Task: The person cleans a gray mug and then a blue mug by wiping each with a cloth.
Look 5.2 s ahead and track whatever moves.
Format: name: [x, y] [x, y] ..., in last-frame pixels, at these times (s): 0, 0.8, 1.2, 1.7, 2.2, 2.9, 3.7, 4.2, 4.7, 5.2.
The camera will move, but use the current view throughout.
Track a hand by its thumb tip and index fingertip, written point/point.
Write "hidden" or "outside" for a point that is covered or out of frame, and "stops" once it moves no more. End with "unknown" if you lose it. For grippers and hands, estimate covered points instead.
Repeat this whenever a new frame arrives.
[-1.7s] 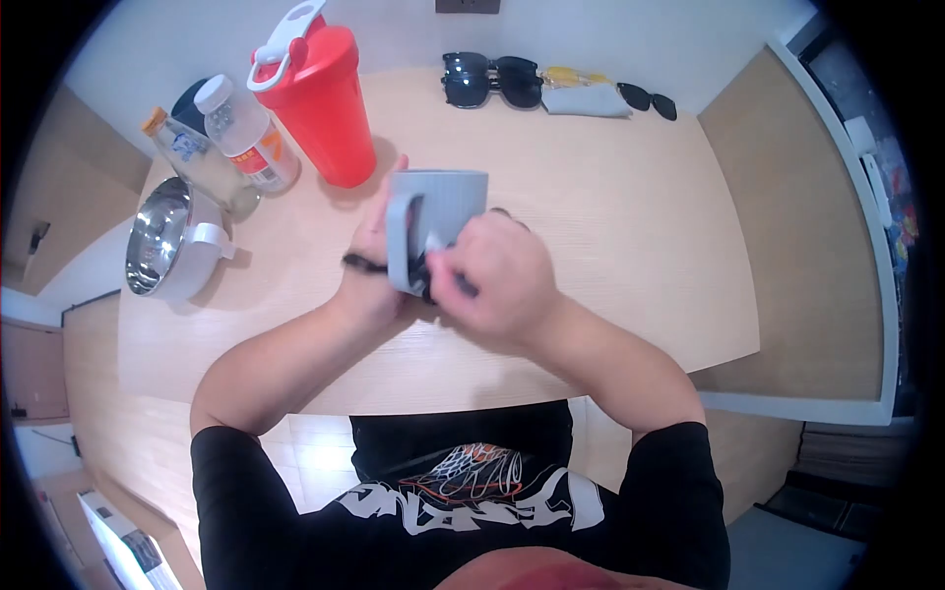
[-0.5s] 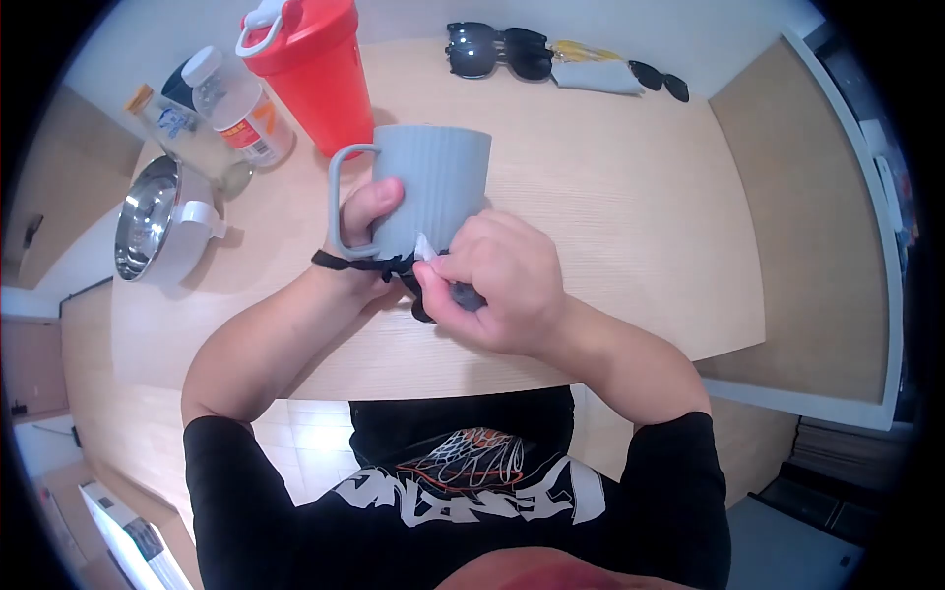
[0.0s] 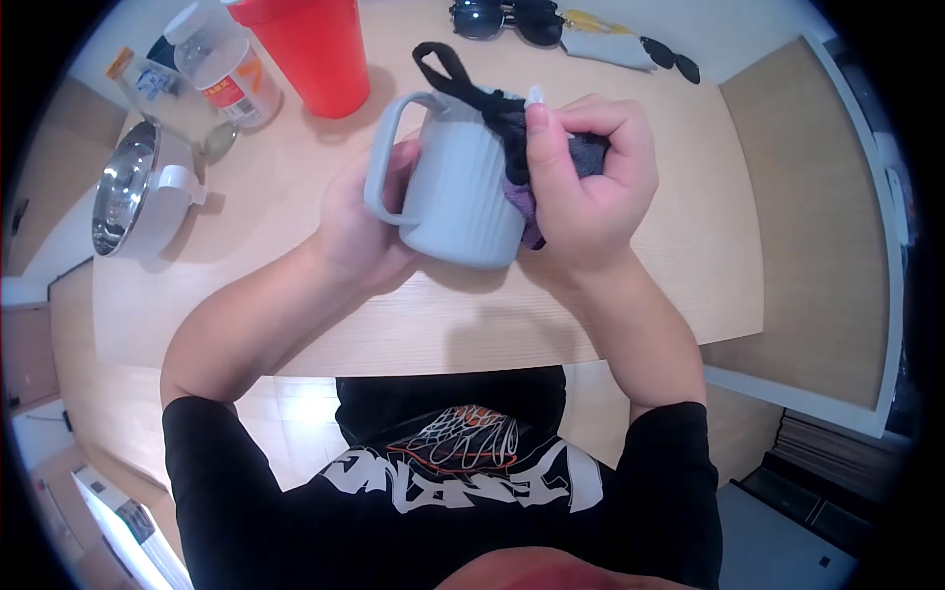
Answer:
gray ribbed mug: [464, 184] [462, 149] [466, 160] [461, 119] [455, 127] [447, 105] [451, 148] [441, 152] [435, 113] [433, 111]
purple and gray cloth: [520, 174] [514, 168] [521, 169] [510, 218] [490, 247] [471, 202] [490, 182] [474, 187] [479, 176] [465, 180]
left hand: [415, 137]/[479, 134] [447, 194]/[465, 107] [446, 190]/[466, 104] [400, 131]/[450, 123] [386, 131]/[450, 131] [371, 121]/[433, 125] [388, 124]/[447, 124] [386, 128]/[450, 129] [368, 123]/[436, 120] [365, 121]/[427, 113]
right hand: [527, 118]/[555, 123] [513, 137]/[544, 136] [524, 136]/[557, 138] [459, 190]/[486, 182] [445, 209]/[470, 194] [431, 211]/[441, 152] [483, 150]/[497, 116] [475, 157]/[493, 125] [454, 162]/[469, 128] [449, 166]/[465, 131]

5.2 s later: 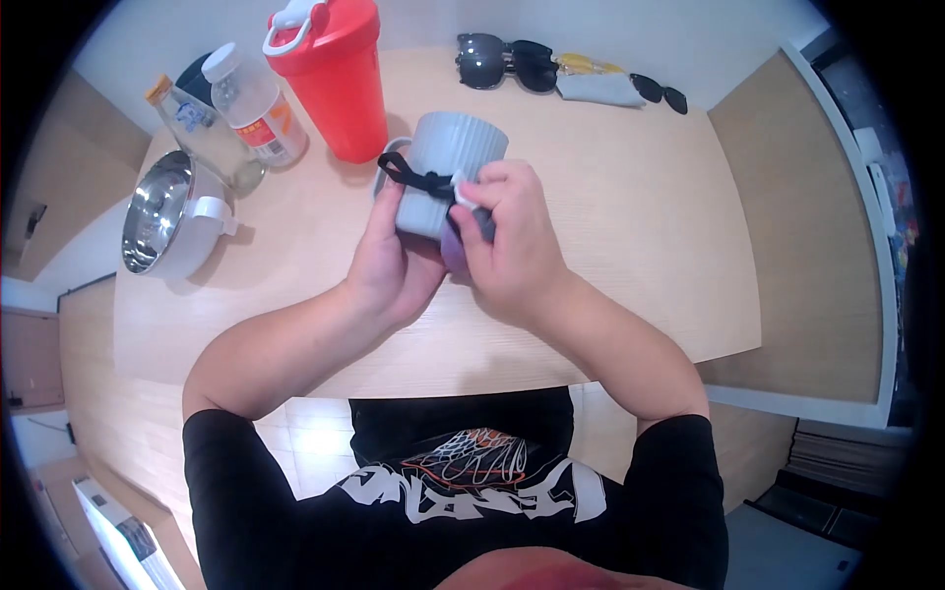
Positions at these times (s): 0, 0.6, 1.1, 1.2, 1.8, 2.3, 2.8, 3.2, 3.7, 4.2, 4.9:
gray ribbed mug: [446, 162] [441, 179] [447, 162] [446, 180] [483, 194] [456, 210] [472, 204] [449, 198] [466, 206] [461, 169] [475, 168]
purple and gray cloth: [475, 224] [464, 219] [461, 235] [470, 221] [528, 195] [493, 231] [514, 212] [500, 225] [520, 184] [479, 244] [498, 250]
left hand: [388, 171]/[441, 163] [388, 168]/[446, 164] [383, 167]/[441, 161] [389, 168]/[447, 164] [455, 204]/[430, 155] [422, 184]/[442, 149] [486, 249]/[450, 160] [489, 259]/[438, 155] [502, 267]/[462, 158] [464, 205]/[439, 144] [489, 252]/[442, 152]
right hand: [461, 211]/[475, 183] [467, 189]/[482, 165] [449, 218]/[458, 192] [471, 187]/[488, 160] [525, 137]/[551, 124] [475, 212]/[481, 187] [510, 169]/[526, 144] [477, 226]/[476, 197] [496, 197]/[487, 160] [459, 271]/[443, 249] [472, 249]/[466, 222]

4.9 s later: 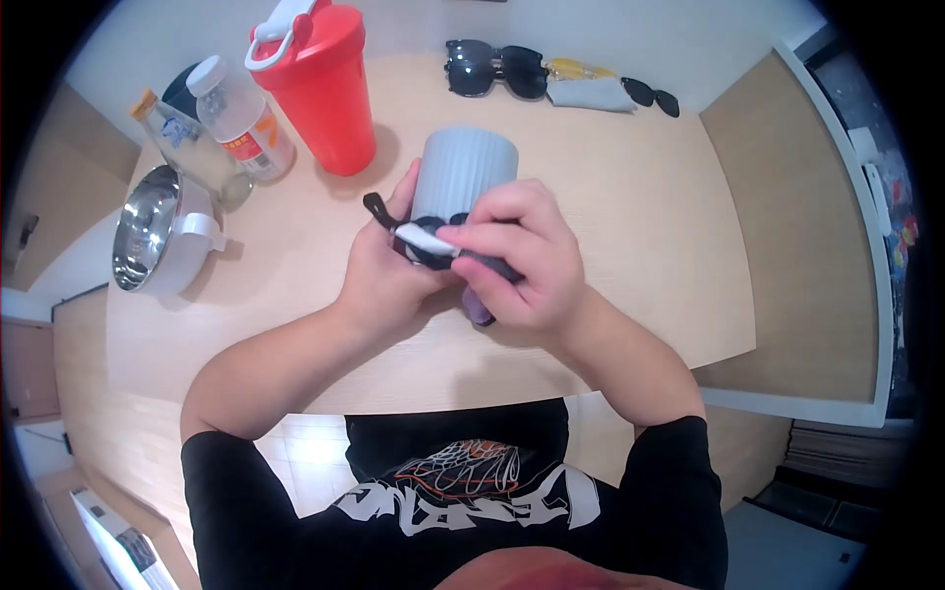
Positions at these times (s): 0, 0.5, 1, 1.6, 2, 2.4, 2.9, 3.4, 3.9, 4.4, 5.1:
gray ribbed mug: [461, 180] [461, 221] [468, 219] [461, 205] [475, 200] [464, 170] [454, 170] [463, 213] [464, 218] [455, 180] [455, 179]
purple and gray cloth: [484, 265] [519, 222] [528, 224] [523, 219] [536, 208] [502, 243] [505, 240] [531, 226] [530, 230] [497, 265] [505, 262]
left hand: [476, 266]/[428, 164] [484, 286]/[445, 179] [489, 293]/[441, 166] [487, 282]/[440, 156] [493, 285]/[441, 159] [485, 270]/[430, 160] [475, 266]/[428, 158] [478, 289]/[444, 170] [473, 288]/[453, 190] [454, 263]/[445, 192] [453, 255]/[448, 198]
right hand: [458, 264]/[452, 238] [491, 196]/[493, 174] [512, 180]/[519, 155] [506, 189]/[513, 160] [530, 145]/[535, 127] [475, 222]/[473, 196] [479, 227]/[474, 201] [519, 174]/[526, 146] [517, 183]/[524, 158] [471, 254]/[471, 224] [476, 245]/[483, 212]

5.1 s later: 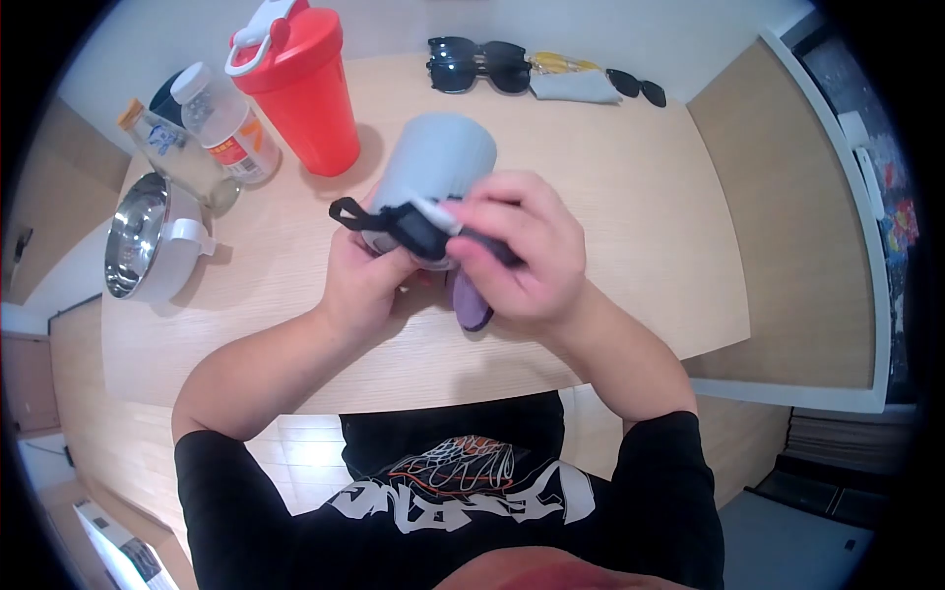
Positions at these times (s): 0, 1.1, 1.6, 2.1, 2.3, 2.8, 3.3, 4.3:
gray ribbed mug: [434, 174] [427, 200] [427, 202] [428, 177] [429, 197] [429, 170] stops
purple and gray cloth: [484, 254] [484, 224] [486, 228] [474, 252] [487, 223] [475, 245] [476, 238] [470, 245]
left hand: [434, 249]/[429, 193] [438, 243]/[428, 182] [440, 249]/[426, 184] [421, 226]/[426, 209] [429, 236]/[430, 206] [407, 219]/[423, 211] [411, 227]/[421, 215] [400, 222]/[428, 221]
right hand: [455, 238]/[460, 204] [482, 171]/[490, 149] [480, 182]/[490, 160] [453, 244]/[451, 216] [482, 174]/[489, 156] [455, 230]/[457, 201] [462, 219]/[462, 193] [458, 219]/[459, 189]

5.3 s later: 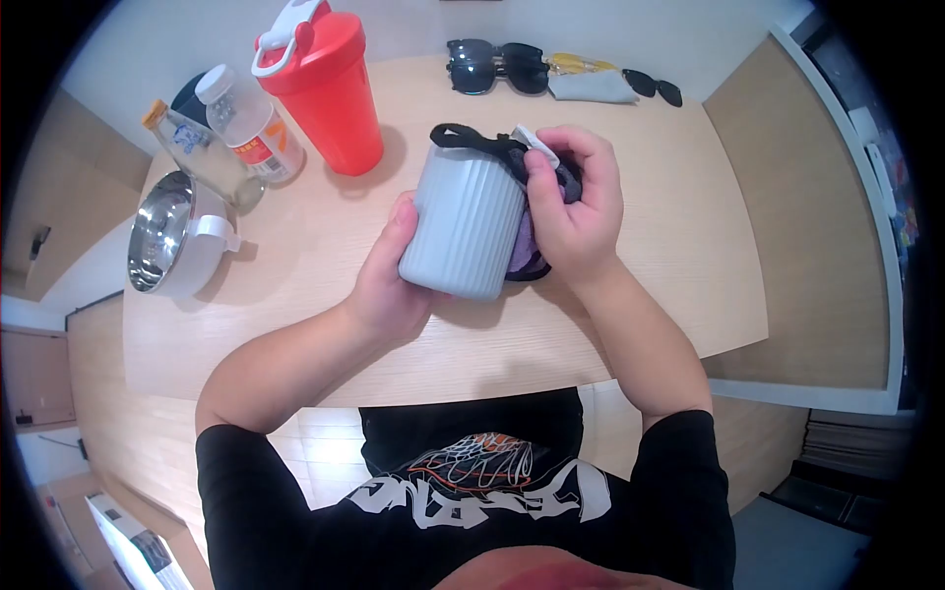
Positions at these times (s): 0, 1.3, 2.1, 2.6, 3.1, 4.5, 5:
gray ribbed mug: [464, 218] [465, 244] [435, 209] [458, 245] [423, 204] [418, 188] [419, 165]
purple and gray cloth: [529, 214] [521, 235] [475, 272] [497, 246] [535, 219] [504, 232] [531, 181]
left hand: [390, 192]/[459, 183] [423, 233]/[479, 200] [393, 198]/[446, 178] [427, 209]/[453, 183] [368, 181]/[413, 159] [343, 161]/[419, 137] [365, 166]/[411, 136]
right hand: [521, 168]/[532, 155] [499, 211]/[515, 188] [451, 262]/[464, 242] [478, 206]/[503, 192] [588, 145]/[583, 144] [527, 161]/[531, 146] [579, 166]/[531, 115]

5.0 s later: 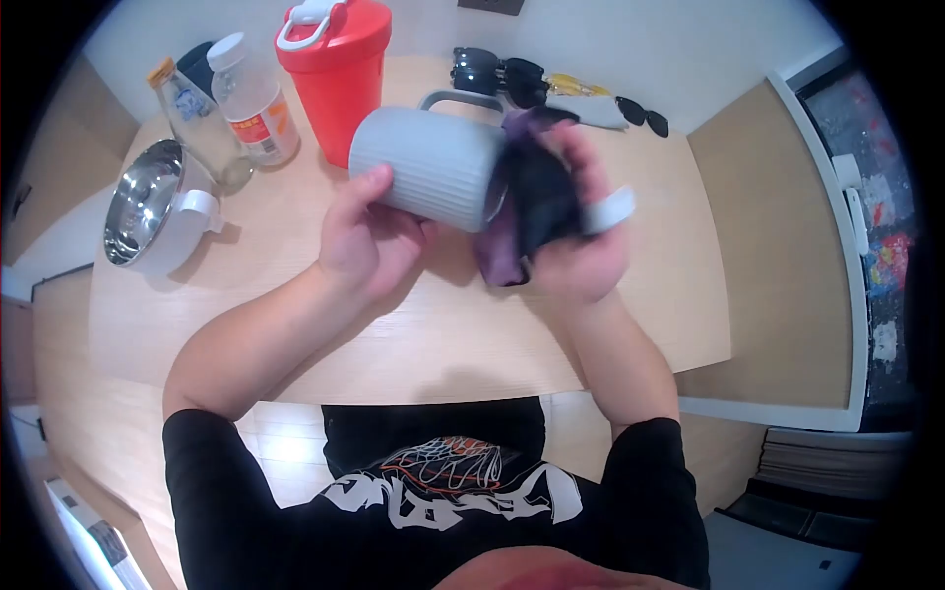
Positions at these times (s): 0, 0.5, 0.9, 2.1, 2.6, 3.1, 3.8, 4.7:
gray ribbed mug: [425, 165] [430, 212] [451, 227] [451, 224] [443, 211] [441, 218] [453, 218] [452, 278]
purple and gray cloth: [532, 195] [488, 264] [499, 293] [490, 293] [478, 282] [499, 273] [544, 266] [546, 190]
left hand: [375, 159]/[418, 136] [410, 166]/[455, 172] [457, 279]/[411, 163] [451, 268]/[413, 163] [404, 203]/[424, 164] [438, 262]/[414, 147] [446, 254]/[388, 150] [420, 230]/[463, 207]
right hand: [580, 186]/[540, 133] [478, 273]/[474, 196] [550, 184]/[495, 166] [517, 173]/[462, 184] [509, 223]/[502, 160] [510, 160]/[464, 184] [538, 193]/[478, 143] [568, 144]/[543, 116]

